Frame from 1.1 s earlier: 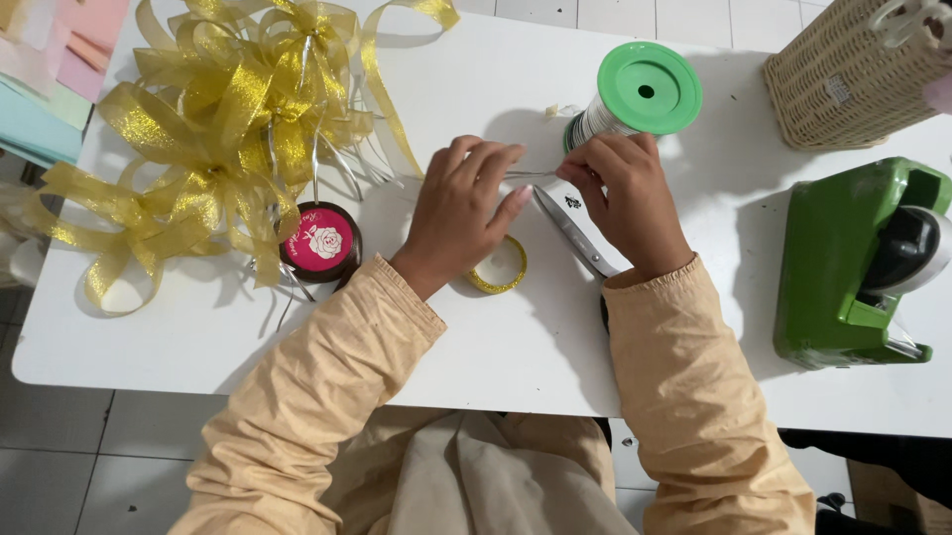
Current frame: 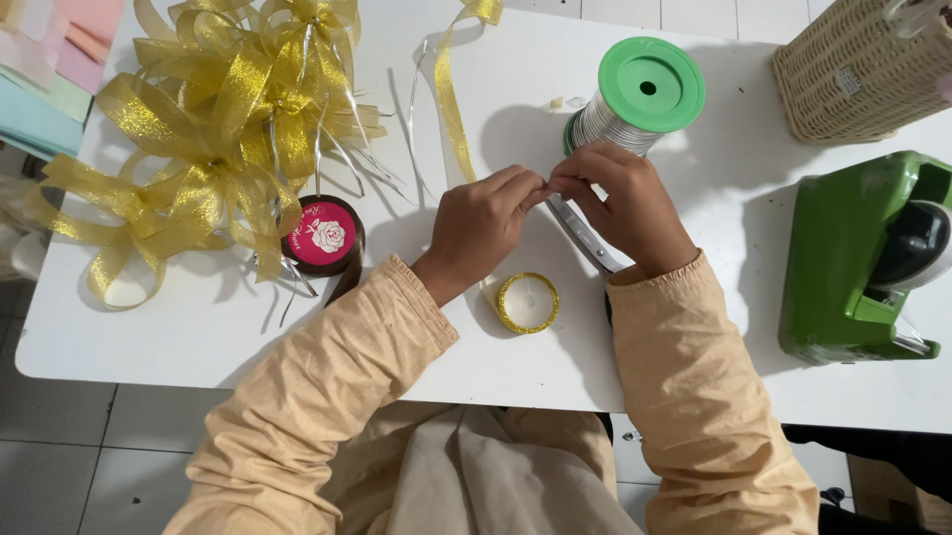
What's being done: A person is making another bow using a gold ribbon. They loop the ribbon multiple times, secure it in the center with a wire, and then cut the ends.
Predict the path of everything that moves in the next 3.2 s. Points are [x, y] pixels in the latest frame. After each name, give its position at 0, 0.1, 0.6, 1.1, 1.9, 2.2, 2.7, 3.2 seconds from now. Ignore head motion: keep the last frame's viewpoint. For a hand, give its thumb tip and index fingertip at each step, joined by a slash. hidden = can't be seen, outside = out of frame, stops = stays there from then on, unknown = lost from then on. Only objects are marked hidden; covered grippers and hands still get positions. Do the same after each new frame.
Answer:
green spool of silver wire: [634, 104] [634, 104] [700, 107] [693, 122] stops
black-handled scissors: [592, 247] [592, 247] [592, 247] [592, 247] [609, 317] [652, 314] [593, 273] [587, 267]
silver wire strand: [547, 186] [557, 179] [571, 187] [560, 184] [552, 176] stops
left hand: [544, 194]/[540, 192] [538, 188]/[539, 192] [538, 191]/[541, 201] [531, 190]/[535, 197] [530, 182]/[535, 198] [531, 181]/[537, 197] [538, 182]/[544, 199] [538, 185]/[546, 202]
right hand: [555, 173]/[555, 177] [576, 152]/[564, 147] [673, 106]/[668, 56] [663, 293]/[687, 287] [601, 365]/[608, 353] [690, 379]/[609, 354] [609, 310]/[570, 322] [588, 289]/[574, 312]

